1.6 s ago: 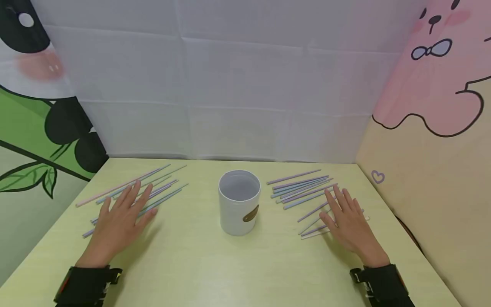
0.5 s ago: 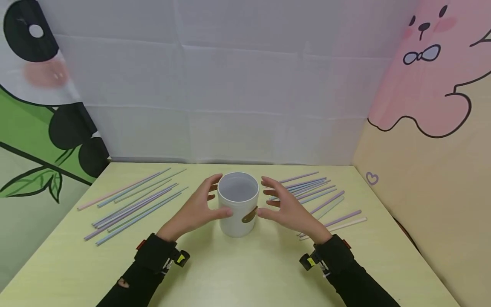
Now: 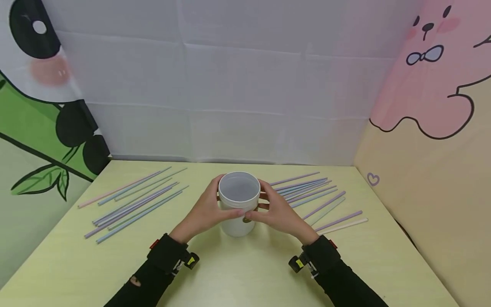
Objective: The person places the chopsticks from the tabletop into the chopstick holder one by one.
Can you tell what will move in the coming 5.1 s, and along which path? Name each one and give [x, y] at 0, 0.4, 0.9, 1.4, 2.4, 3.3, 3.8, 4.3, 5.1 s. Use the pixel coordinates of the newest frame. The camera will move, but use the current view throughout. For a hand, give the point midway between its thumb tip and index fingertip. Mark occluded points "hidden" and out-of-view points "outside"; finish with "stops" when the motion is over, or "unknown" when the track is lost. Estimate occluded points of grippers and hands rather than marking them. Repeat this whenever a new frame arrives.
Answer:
pale pink chopstick: [335, 229] [335, 229] [335, 229] [335, 229] [335, 229] [343, 233] [335, 236] [297, 242] [254, 233]
left hand: [231, 193] [232, 195] [232, 198] [230, 197] [221, 192] [221, 238] [220, 232] [234, 232] [244, 234]
right hand: [241, 196] [241, 200] [241, 203] [273, 196] [346, 220] [345, 228] [332, 230] [302, 233] [268, 231]

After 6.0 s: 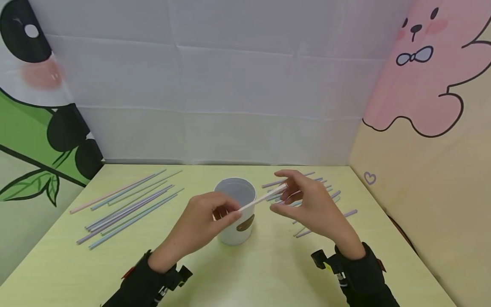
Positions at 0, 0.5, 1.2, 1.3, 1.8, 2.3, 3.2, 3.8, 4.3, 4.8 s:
pale pink chopstick: [240, 210] [223, 157] [228, 154] [230, 158] [235, 169] [235, 171] [237, 183] stops
purple chopstick: [348, 215] [348, 215] [348, 215] [348, 215] [348, 215] [348, 215] [348, 215] [348, 215] [348, 215] [326, 226]
left hand: [234, 214] [216, 165] [224, 156] [226, 160] [230, 172] [230, 175] [217, 175] [216, 227] [227, 258] [229, 260]
right hand: [267, 192] [255, 189] [235, 204] [235, 204] [231, 205] [231, 204] [237, 203] [310, 207] [328, 220] [331, 225]

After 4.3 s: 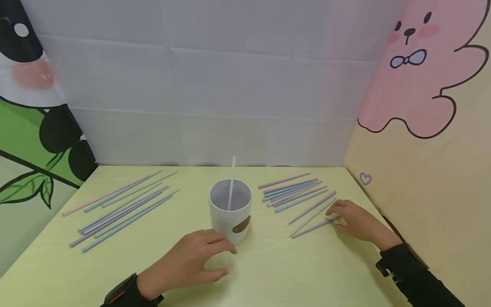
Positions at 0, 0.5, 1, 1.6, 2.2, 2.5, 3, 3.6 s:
purple chopstick: [321, 225] [320, 231] [308, 236] [263, 237] [236, 231] [244, 232] [256, 202] [234, 147]
left hand: [224, 260] [225, 261] [222, 256] [233, 235] [237, 230] [240, 230] [235, 206] [222, 158]
right hand: [324, 220] [327, 225] [320, 230] [273, 229] [253, 227] [255, 227] [268, 189] [255, 183]

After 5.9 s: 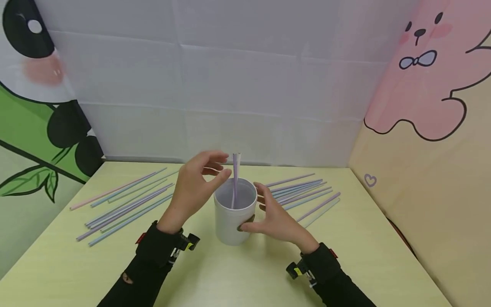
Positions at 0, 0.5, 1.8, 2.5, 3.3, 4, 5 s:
pale green chopstick: [318, 217] [318, 217] [316, 221] [304, 232] [248, 230] [232, 231] [231, 170]
left hand: [222, 165] [236, 201] [252, 265] [248, 253] [245, 232] [239, 228] [228, 172]
right hand: [240, 203] [290, 198] [325, 214] [320, 223] [272, 222] [258, 223] [247, 193]

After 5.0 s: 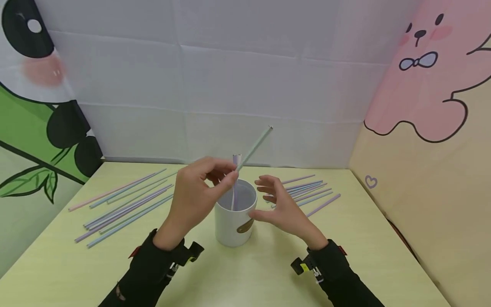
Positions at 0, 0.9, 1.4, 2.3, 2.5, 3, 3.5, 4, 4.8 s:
pale green chopstick: [237, 170] [236, 157] [235, 171] [238, 183] stops
left hand: [229, 173] [227, 160] [228, 172] [222, 169] [223, 168] [238, 193] [260, 242] [260, 263] [258, 259]
right hand: [248, 195] [232, 203] [231, 203] [231, 203] [238, 200] [280, 196] [314, 200] [322, 205] [324, 212]

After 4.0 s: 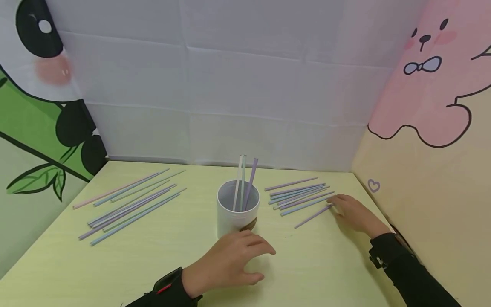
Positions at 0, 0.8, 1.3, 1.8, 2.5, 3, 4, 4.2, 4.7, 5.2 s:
purple chopstick: [318, 213] [316, 216] [305, 225] [282, 237] [247, 242] [247, 233] [234, 134] [234, 137] [232, 157] [235, 167]
left hand: [262, 263] [260, 259] [261, 249] [257, 242] [251, 238] [246, 230] [230, 140] [230, 141] [228, 157] [228, 166]
right hand: [324, 207] [326, 214] [317, 221] [291, 229] [263, 237] [266, 222] [235, 204] stops

